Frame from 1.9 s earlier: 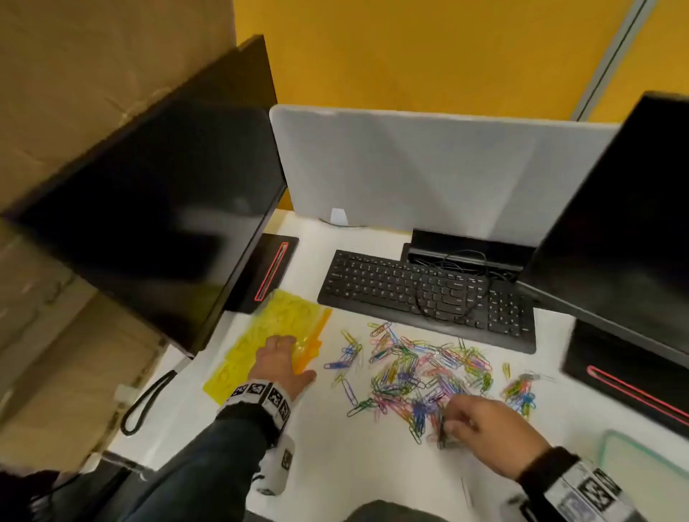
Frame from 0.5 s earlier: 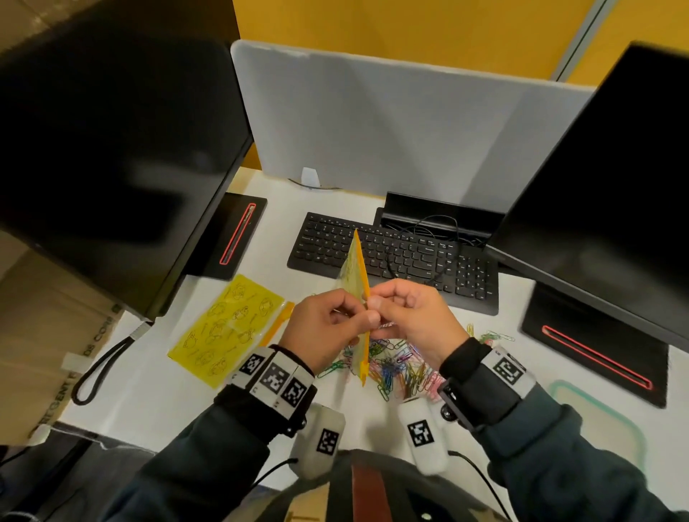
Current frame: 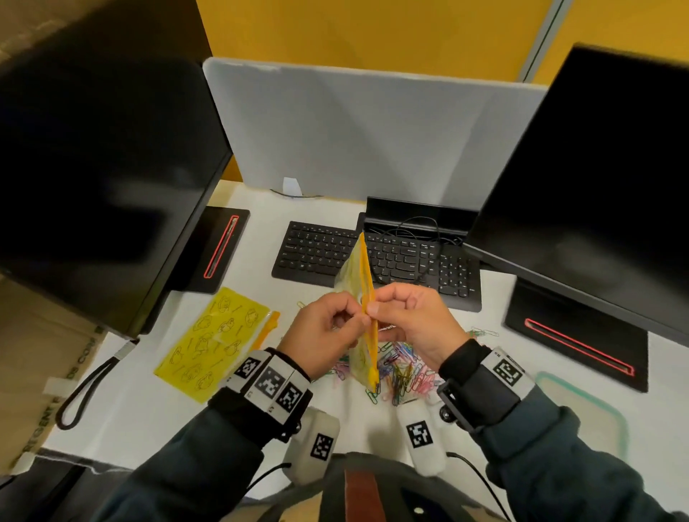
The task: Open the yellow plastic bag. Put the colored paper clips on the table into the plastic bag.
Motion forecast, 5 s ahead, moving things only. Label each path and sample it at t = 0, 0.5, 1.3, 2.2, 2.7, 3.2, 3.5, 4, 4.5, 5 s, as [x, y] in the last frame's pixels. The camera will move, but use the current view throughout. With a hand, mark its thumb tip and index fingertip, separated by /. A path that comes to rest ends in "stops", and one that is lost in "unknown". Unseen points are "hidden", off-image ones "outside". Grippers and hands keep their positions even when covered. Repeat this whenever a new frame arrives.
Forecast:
yellow plastic zip bag: [361, 307] [345, 301] [360, 323] [350, 330] [359, 337] [370, 322] [372, 330] [375, 340] [363, 335] [362, 338]
bunch of colored paper clips: [398, 369] [398, 369] [398, 369] [408, 355] [421, 356] [415, 358] [405, 357] [408, 360] [402, 356] [399, 352]
left hand: [372, 320]/[364, 328] [313, 307]/[320, 304] [348, 338]/[341, 335] [327, 349]/[343, 342] [347, 333]/[363, 314] [353, 328]/[361, 318] [353, 335]/[365, 322] [360, 343]/[369, 337] [344, 340]/[354, 337] [340, 344]/[348, 341]
right hand: [364, 309]/[365, 302] [367, 311]/[374, 305] [381, 331]/[386, 329] [447, 347]/[439, 333] [422, 303]/[422, 294] [445, 397]/[457, 339] [425, 356]/[419, 344] [411, 322]/[410, 312] [426, 391]/[428, 394] [415, 371]/[420, 371]

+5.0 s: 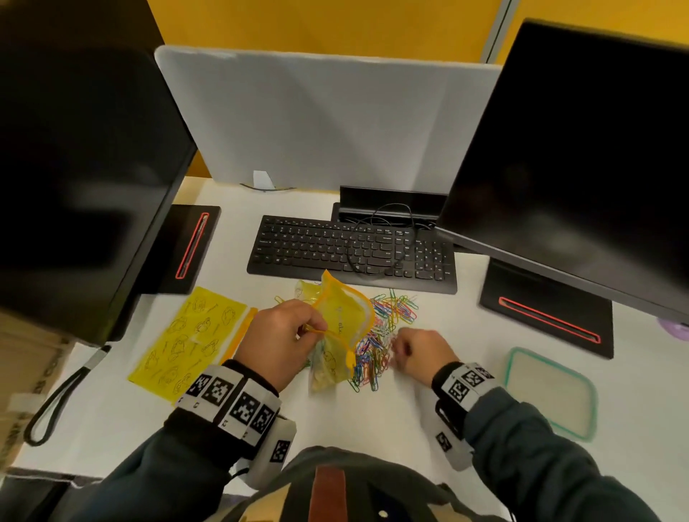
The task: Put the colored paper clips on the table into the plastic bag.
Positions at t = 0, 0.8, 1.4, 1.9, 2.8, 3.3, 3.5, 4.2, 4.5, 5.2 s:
yellow plastic zip bag: [338, 327] [345, 324] [346, 312] [346, 316] [352, 304] [324, 306] [314, 319] [296, 337] [317, 329] [296, 324]
bunch of colored paper clips: [379, 339] [379, 343] [382, 345] [374, 344] [379, 329] [365, 337] [360, 336] [351, 324] [354, 336] [346, 331]
left hand: [316, 334]/[324, 331] [323, 328]/[333, 325] [330, 313]/[337, 311] [323, 319]/[334, 317] [333, 303]/[345, 304] [303, 309]/[315, 309] [292, 325]/[301, 325] [276, 345]/[285, 343] [298, 331]/[308, 330] [269, 337]/[281, 334]
right hand: [395, 357]/[400, 355] [411, 332]/[407, 336] [395, 283]/[395, 265] [359, 377]/[387, 335] [390, 280]/[385, 269] [387, 342]/[407, 323] [350, 386]/[387, 338] [386, 328]/[378, 324] [343, 301]/[339, 293] [367, 349]/[364, 311]

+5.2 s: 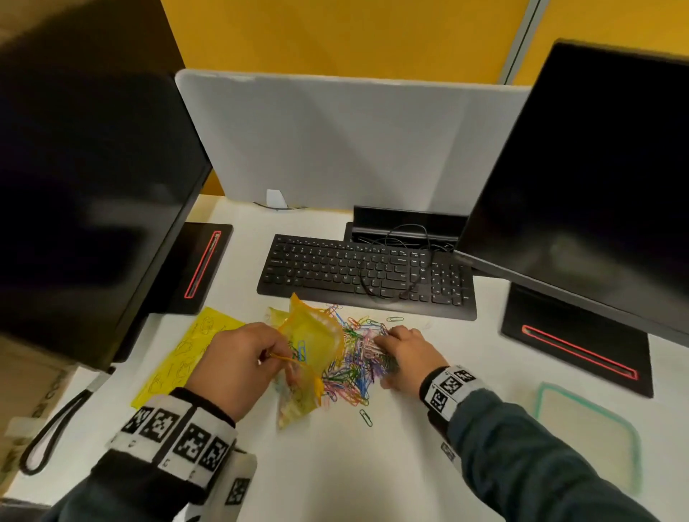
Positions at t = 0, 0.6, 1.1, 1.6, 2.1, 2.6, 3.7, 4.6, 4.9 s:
yellow plastic zip bag: [307, 354] [318, 361] [325, 370] [275, 386] [230, 395] [257, 380] [272, 370] [295, 388] [294, 385]
bunch of colored paper clips: [358, 357] [370, 362] [371, 367] [371, 367] [354, 357] [347, 355] [344, 351] [333, 350] [335, 356]
left hand: [278, 367]/[291, 365] [293, 365]/[302, 362] [310, 367]/[316, 362] [256, 390]/[260, 384] [210, 397]/[213, 395] [236, 381]/[245, 378] [254, 371]/[261, 369] [279, 386]/[286, 385] [273, 381]/[281, 379]
right hand: [381, 379]/[377, 337] [410, 349]/[401, 344] [337, 352]/[326, 326] [350, 515]/[355, 448] [390, 403]/[416, 380] [385, 368]/[384, 366] [345, 398]/[373, 335] [334, 357]/[333, 359] [380, 332]/[386, 312]

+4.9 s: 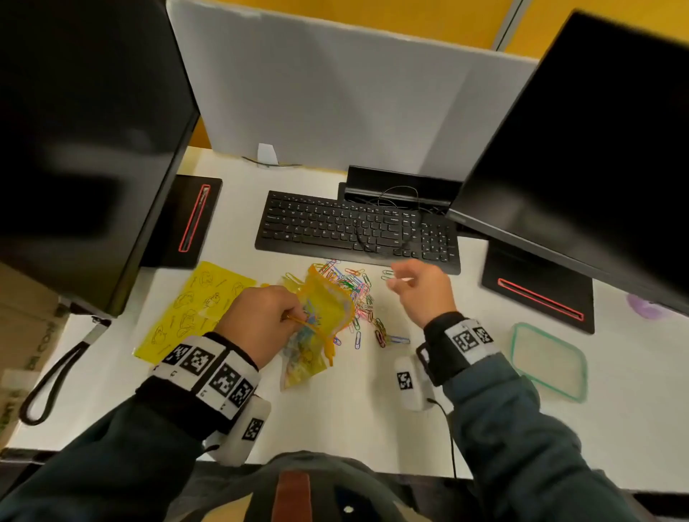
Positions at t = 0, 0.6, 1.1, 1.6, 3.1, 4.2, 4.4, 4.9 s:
yellow plastic zip bag: [318, 323] [297, 326] [314, 327] [305, 336] [317, 325] [299, 327] [295, 325] [297, 331]
bunch of colored paper clips: [355, 296] [355, 296] [355, 297] [344, 295] [356, 295] [343, 297] stops
left hand: [298, 321]/[305, 318] [278, 327]/[282, 323] [296, 326]/[300, 321] [287, 337]/[289, 332] [298, 327]/[302, 325] [278, 323]/[283, 322] [273, 323]/[280, 320] [279, 330]/[281, 326]
right hand: [388, 279]/[391, 262] [402, 300]/[380, 276] [393, 320]/[385, 318] [365, 311]/[363, 306] [430, 358]/[420, 318] [366, 321]/[364, 304] [368, 319]/[370, 300] [364, 305]/[365, 307]

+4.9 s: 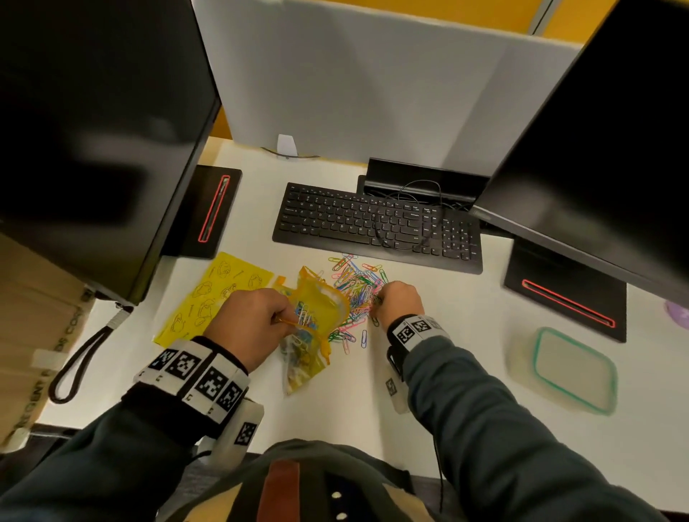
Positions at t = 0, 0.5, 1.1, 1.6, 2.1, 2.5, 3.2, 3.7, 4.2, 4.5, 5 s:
yellow plastic zip bag: [312, 326] [307, 329] [318, 334] [327, 322] [329, 319] [324, 327] [327, 324] [313, 329] [302, 334] [309, 332] [319, 334]
left hand: [294, 325]/[297, 321] [288, 327]/[292, 323] [299, 330]/[303, 325] [310, 319]/[315, 316] [311, 317]/[315, 313] [308, 323]/[312, 319] [308, 320]/[312, 317] [292, 327]/[297, 324] [281, 332]/[286, 329] [289, 332]/[293, 329] [300, 327]/[305, 325]
right hand: [380, 302]/[382, 303] [381, 305]/[384, 307] [399, 301]/[403, 297] [404, 308]/[400, 292] [384, 323]/[378, 316] [378, 310]/[379, 310] [379, 283]/[371, 277] [383, 318]/[379, 318] [370, 291]/[368, 278] [377, 296]/[376, 296] [387, 299]/[388, 303]

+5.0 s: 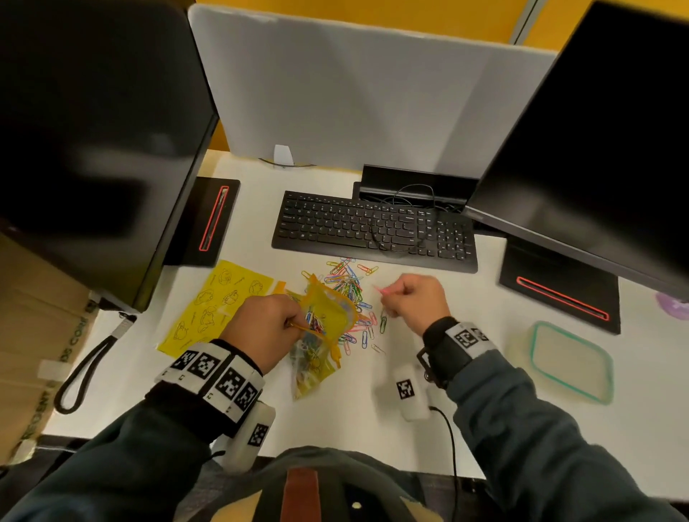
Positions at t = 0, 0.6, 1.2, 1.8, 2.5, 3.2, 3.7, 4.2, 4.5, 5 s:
yellow plastic zip bag: [321, 334] [309, 328] [305, 326] [317, 326] [328, 336] [309, 331] [310, 330] [333, 326] [319, 325] [307, 331]
bunch of colored paper clips: [353, 295] [349, 302] [354, 322] [370, 301] [332, 295] [351, 325] [354, 324] [367, 330] [361, 326] [350, 323]
left hand: [301, 328]/[307, 325] [290, 330]/[292, 326] [285, 326]/[291, 322] [300, 323]/[304, 320] [315, 320]/[320, 318] [291, 330]/[295, 326] [288, 329]/[292, 326] [316, 320]/[321, 319] [300, 319]/[305, 318] [287, 327]/[292, 323]
right hand: [386, 299]/[387, 302] [362, 285]/[337, 257] [368, 302]/[358, 294] [382, 282]/[378, 280] [336, 296]/[322, 279] [369, 323]/[373, 310] [387, 321]/[385, 318] [361, 279]/[351, 271] [374, 335]/[391, 323] [378, 326]/[375, 325]

